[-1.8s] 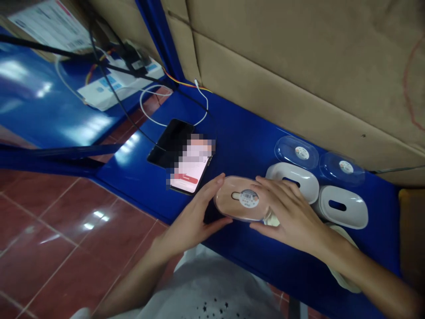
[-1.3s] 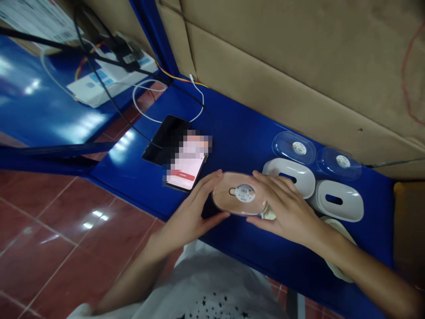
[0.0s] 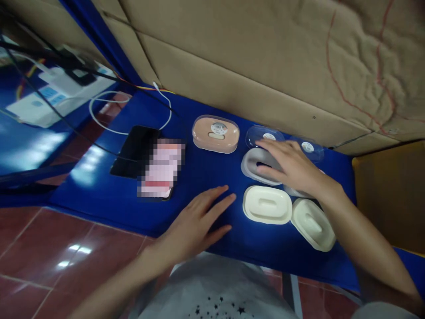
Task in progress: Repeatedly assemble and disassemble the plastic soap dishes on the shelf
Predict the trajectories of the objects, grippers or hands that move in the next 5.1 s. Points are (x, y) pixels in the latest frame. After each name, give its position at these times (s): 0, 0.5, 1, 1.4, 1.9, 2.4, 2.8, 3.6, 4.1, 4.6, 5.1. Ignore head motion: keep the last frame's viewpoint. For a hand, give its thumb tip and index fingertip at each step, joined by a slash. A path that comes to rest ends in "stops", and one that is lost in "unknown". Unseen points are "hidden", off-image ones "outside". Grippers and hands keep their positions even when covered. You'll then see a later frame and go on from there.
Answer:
grey slotted soap tray: (262, 167) (279, 163) (259, 180) (260, 179) (261, 182) (258, 190) (257, 196) (255, 189) (253, 183) (253, 172) (253, 173)
clear lid with sticker: (265, 137) (265, 137) (265, 137) (265, 137) (265, 137) (265, 137) (265, 137) (265, 143) (265, 152) (267, 170) (255, 173)
cream soap dish base: (267, 205) (262, 189) (259, 179) (260, 179) (261, 181) (258, 187) (257, 193) (255, 187) (254, 180) (253, 170) hidden
left hand: (227, 223)/(235, 195) (247, 203)/(263, 181) (242, 198)/(254, 161) (247, 200)/(257, 163) (244, 204)/(258, 170) (243, 210)/(256, 171) (242, 217)/(256, 175) (244, 208)/(256, 172) (239, 199)/(249, 161) (238, 188)/(245, 147) (240, 190)/(247, 149)
right hand: (255, 166)/(252, 142) (279, 178)/(284, 149) (265, 200)/(259, 169) (265, 199)/(259, 167) (268, 200)/(259, 174) (266, 210)/(255, 177) (266, 218)/(254, 182) (269, 167)/(270, 140) (266, 166)/(271, 139) (275, 189)/(270, 152) (266, 192)/(256, 158)

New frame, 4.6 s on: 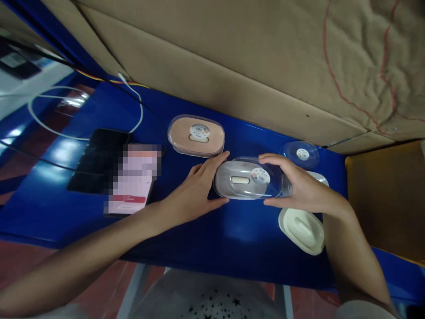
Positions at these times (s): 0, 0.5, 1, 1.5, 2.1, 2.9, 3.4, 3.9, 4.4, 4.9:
grey slotted soap tray: (240, 181) (241, 182) (251, 173) (252, 154) stops
grey slotted soap tray: (319, 180) (319, 180) (319, 180) (319, 180) (319, 180) (298, 192) (265, 205) (257, 203) (256, 203) (252, 207)
clear lid with sticker: (256, 178) (243, 181) (253, 172) (254, 152) stops
cream soap dish base: (301, 229) (301, 229) (301, 229) (301, 229) (265, 214) (255, 203) (257, 203) (255, 201) (254, 201) (250, 206)
left hand: (226, 198)/(231, 153) (227, 199)/(233, 155) (227, 192)/(233, 157) (221, 183)/(230, 168) (234, 213)/(245, 190) (236, 213)/(250, 184) (238, 214)/(250, 180) (237, 221)/(252, 181) (236, 223)/(250, 182) (232, 229)/(245, 187)
right hand: (265, 200)/(259, 159) (255, 202)/(243, 165) (261, 192)/(254, 157) (296, 207)/(291, 181) (259, 230)/(246, 207) (294, 210)/(303, 178) (265, 222)/(271, 187) (260, 219)/(263, 189) (262, 220)/(263, 189) (257, 225)/(258, 193)

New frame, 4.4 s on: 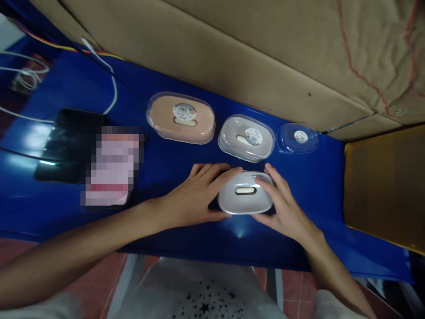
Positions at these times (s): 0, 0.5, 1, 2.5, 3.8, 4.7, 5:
grey slotted soap tray: (246, 192) (241, 197) (245, 195) (244, 191) (303, 169) (322, 188) (322, 188)
clear lid with sticker: (181, 115) (181, 115) (181, 115) (181, 115) (181, 115) (206, 118) (211, 115)
clear lid with sticker: (248, 136) (248, 136) (248, 136) (248, 136) (248, 136) (255, 172) (258, 179)
clear lid with sticker: (297, 138) (297, 138) (299, 139) (247, 191) (308, 167) (326, 183) (326, 183)
left hand: (228, 212)/(243, 171) (224, 218)/(238, 176) (223, 211)/(241, 174) (227, 209)/(240, 167) (199, 158)/(208, 120) (215, 138)/(214, 110) (218, 133)/(220, 109)
right hand: (254, 209)/(256, 178) (250, 214)/(251, 182) (277, 172)/(287, 145) (246, 213)/(246, 194) (300, 186)/(305, 165) (257, 189)/(239, 166) (256, 198)/(244, 169)

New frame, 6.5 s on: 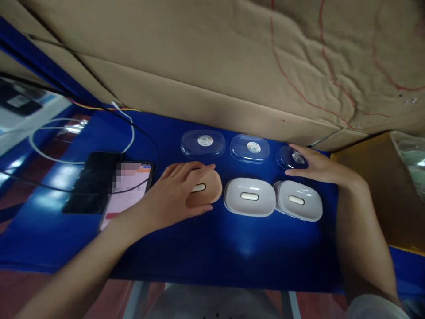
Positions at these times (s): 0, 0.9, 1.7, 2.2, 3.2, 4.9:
pink slotted soap tray: (201, 187) (197, 197) (197, 156) (201, 181) (193, 182) (193, 182)
grey slotted soap tray: (250, 197) (248, 196) (250, 207) (252, 205) (253, 183) (249, 181)
grey slotted soap tray: (298, 200) (298, 200) (298, 200) (298, 200) (298, 200) (287, 194)
cream soap dish base: hidden (214, 176) (214, 176) (214, 176) (190, 217) (174, 211)
left hand: (210, 202)/(214, 168) (200, 223)/(202, 203) (201, 173)/(202, 163) (203, 200)/(208, 183) (236, 252)/(238, 240) (231, 220)/(233, 217)
right hand: (285, 173)/(287, 145) (254, 218)/(241, 184) (260, 229)/(241, 203) (261, 227)/(248, 206) (269, 195)/(260, 172) (296, 215)/(292, 195)

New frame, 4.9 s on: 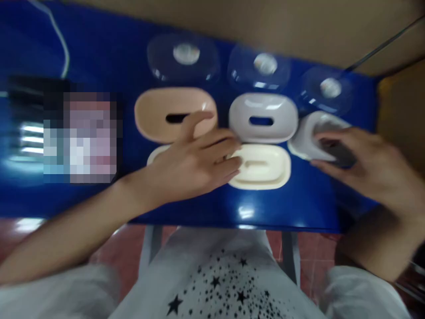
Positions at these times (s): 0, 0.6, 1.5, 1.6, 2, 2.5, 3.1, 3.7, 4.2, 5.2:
pink slotted soap tray: (175, 115) (175, 115) (175, 115) (175, 115) (175, 115) (175, 115) (175, 115) (180, 119) (176, 143) (183, 143)
grey slotted soap tray: (322, 138) (392, 95) (341, 108) (337, 109) (336, 127) (330, 125) (338, 125) stops
clear lid with sticker: (183, 60) (183, 60) (183, 60) (183, 60) (183, 60) (183, 60) (183, 60) (183, 60) (183, 60) (183, 78)
cream soap dish base: (157, 158) (157, 158) (157, 158) (157, 158) (157, 158) (157, 158) (157, 158) (194, 172) (181, 169) (179, 144)
left hand: (241, 171)/(243, 169) (235, 173)/(242, 167) (237, 174)/(242, 169) (236, 175)/(240, 169) (231, 170)/(237, 166) (229, 168)/(235, 166) (199, 158)/(202, 144) (192, 193)/(191, 165) (183, 174)/(145, 145) (182, 168)/(152, 134)
right hand: (324, 169)/(323, 145) (353, 135)/(372, 108) unknown

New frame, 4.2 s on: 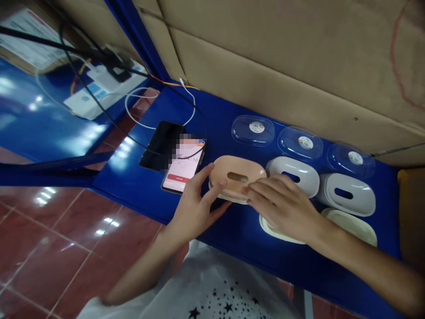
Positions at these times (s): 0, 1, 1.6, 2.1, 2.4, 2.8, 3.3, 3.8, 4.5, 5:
pink slotted soap tray: (237, 178) (237, 178) (235, 177) (241, 148) (246, 133) stops
grey slotted soap tray: (294, 176) (294, 176) (294, 176) (294, 176) (294, 176) (303, 179) (293, 183) (286, 185) (288, 188) (290, 184)
clear lid with sticker: (253, 131) (245, 135) (238, 175) (242, 146) (248, 130) stops
clear lid with sticker: (300, 144) (300, 144) (300, 144) (300, 144) (300, 144) (300, 144) (300, 144) (300, 144) (299, 160) (294, 181)
cream soap dish base: (234, 197) (236, 179) hidden hidden hidden hidden hidden hidden hidden hidden
cream soap dish base: (280, 229) (280, 229) (280, 229) (280, 229) (280, 229) (289, 216) (278, 198) (282, 187) stops
left hand: (224, 198)/(226, 178) (226, 193)/(227, 171) (229, 193)/(224, 166) (224, 190)/(228, 171) (234, 207)/(244, 194) (267, 227)/(272, 204) (261, 194)/(272, 168) (259, 198)/(276, 175) (259, 196)/(271, 184) (260, 197)/(273, 160)
right hand: (254, 197)/(243, 193) (248, 155)/(243, 131) (246, 195)/(229, 174) (246, 165)/(233, 140) (256, 152)/(249, 123) (298, 196)/(295, 173) (296, 208)/(289, 181) (287, 211)/(280, 179) (302, 180)/(305, 150) (304, 205)/(300, 174)

